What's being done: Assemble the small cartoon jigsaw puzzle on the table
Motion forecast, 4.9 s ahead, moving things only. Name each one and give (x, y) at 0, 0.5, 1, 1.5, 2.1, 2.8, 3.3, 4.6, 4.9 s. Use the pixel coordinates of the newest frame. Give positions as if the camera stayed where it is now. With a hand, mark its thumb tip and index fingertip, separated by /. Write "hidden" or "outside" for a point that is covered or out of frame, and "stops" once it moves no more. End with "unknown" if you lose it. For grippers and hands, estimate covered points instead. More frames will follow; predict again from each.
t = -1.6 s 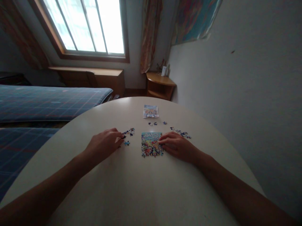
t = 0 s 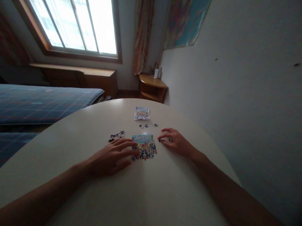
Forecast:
colorful jigsaw edge piece: hidden (170, 136) (170, 136) (170, 136) (170, 136) (168, 132) (143, 152) (137, 156) (135, 157)
right hand: (162, 141)/(158, 139) (174, 134)/(172, 134) (172, 136)/(170, 136) (170, 142)/(171, 142) (172, 133)/(170, 131) (168, 133)/(166, 130) (141, 157)/(144, 150) (139, 159)/(139, 159) (139, 164)/(136, 160)

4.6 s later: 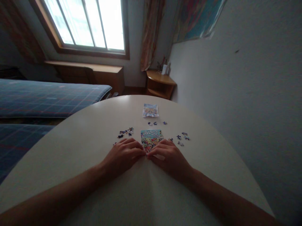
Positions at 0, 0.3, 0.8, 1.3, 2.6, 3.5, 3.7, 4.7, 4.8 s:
left hand: (144, 154)/(146, 155) (141, 154)/(145, 155) (142, 157)/(145, 154) (142, 152)/(144, 154) (113, 145)/(113, 144) (117, 134)/(120, 134) (118, 134)/(120, 134) (120, 135)/(123, 135) (121, 134)/(123, 135)
right hand: (149, 157)/(148, 157) (149, 163)/(145, 158) (150, 168)/(144, 159) (154, 162)/(151, 156) (160, 151)/(154, 140) (165, 140)/(164, 131) (173, 135)/(171, 127) (191, 139)/(190, 139) (192, 140)/(190, 140)

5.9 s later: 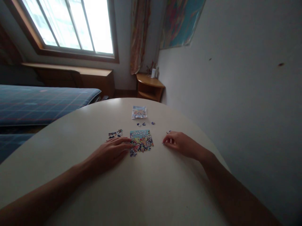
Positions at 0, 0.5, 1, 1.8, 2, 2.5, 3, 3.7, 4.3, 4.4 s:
blue jigsaw piece: (114, 145) (114, 145) (114, 145) (116, 146) (115, 149) (117, 151) stops
left hand: (126, 150)/(135, 148) (123, 145)/(128, 142) (114, 134)/(116, 132) (115, 147)/(115, 147) (117, 149)/(117, 151) (117, 152)/(121, 151) (110, 139)/(111, 137) (105, 136)/(106, 137) (104, 141)/(103, 141) (104, 139)/(104, 138)
right hand: (166, 143)/(164, 144) (167, 134)/(164, 133) (167, 131)/(165, 130) stops

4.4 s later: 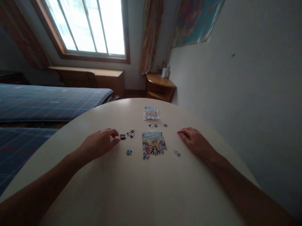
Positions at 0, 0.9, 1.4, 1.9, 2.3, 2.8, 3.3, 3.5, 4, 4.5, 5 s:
blue patterned jigsaw piece: hidden (191, 144) (191, 144) (191, 144) (191, 144) (191, 144) (189, 144) (188, 145) (185, 146) (160, 152) (155, 153)
left hand: (118, 138)/(117, 137) (121, 138)/(122, 139) (122, 140)/(123, 142) (119, 133)/(120, 134) (118, 133)/(118, 135) (120, 131)/(120, 130) (121, 132)/(121, 129) (123, 132)/(123, 129) (144, 163)/(154, 154) (150, 159)/(154, 157) (150, 155)/(154, 153)
right hand: (180, 134)/(177, 133) (190, 135)/(189, 136) (182, 136)/(180, 136) (184, 135)/(184, 134) (187, 134)/(185, 135) (189, 138)/(187, 139) (188, 145)/(190, 144) (189, 146)/(186, 145) (188, 148)/(186, 146) (159, 153)/(160, 153) (159, 158)/(155, 154)

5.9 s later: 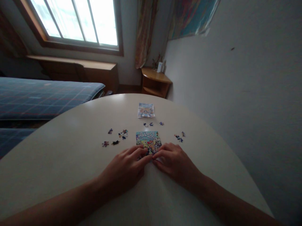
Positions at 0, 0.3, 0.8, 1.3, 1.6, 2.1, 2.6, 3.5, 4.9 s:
navy patterned jigsaw piece: (180, 139) (180, 139) (180, 139) (180, 139) (180, 139) (180, 139) (179, 143) (159, 148) (145, 154)
left hand: (140, 163)/(154, 157) (138, 165)/(153, 158) (139, 160)/(148, 160) (136, 154)/(142, 152) (135, 151)/(141, 150) (136, 150)/(140, 148) (139, 151)/(142, 150) (142, 155)/(145, 148) (142, 154)/(144, 156)
right hand: (154, 161)/(153, 159) (155, 162)/(153, 159) (171, 154)/(169, 149) (164, 142)/(161, 141) (176, 139)/(172, 138) (178, 144)/(174, 136) (182, 147)/(178, 142) (162, 149)/(159, 148) (151, 156)/(146, 153)

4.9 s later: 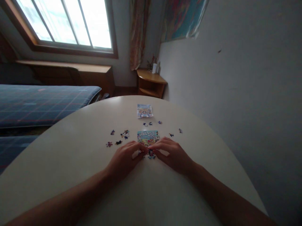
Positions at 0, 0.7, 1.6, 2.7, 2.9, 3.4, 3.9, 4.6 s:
left hand: (144, 151)/(146, 152) (139, 146)/(143, 144) (138, 145)/(142, 143) (133, 138)/(135, 136) (132, 137)/(134, 136) (128, 128)/(129, 128) (120, 134)/(120, 135) (127, 135)/(127, 133)
right hand: (153, 151)/(148, 149) (150, 155)/(145, 153) (163, 138)/(158, 135) (177, 131)/(172, 129) (172, 132)/(168, 129) (168, 134)/(165, 130) stops

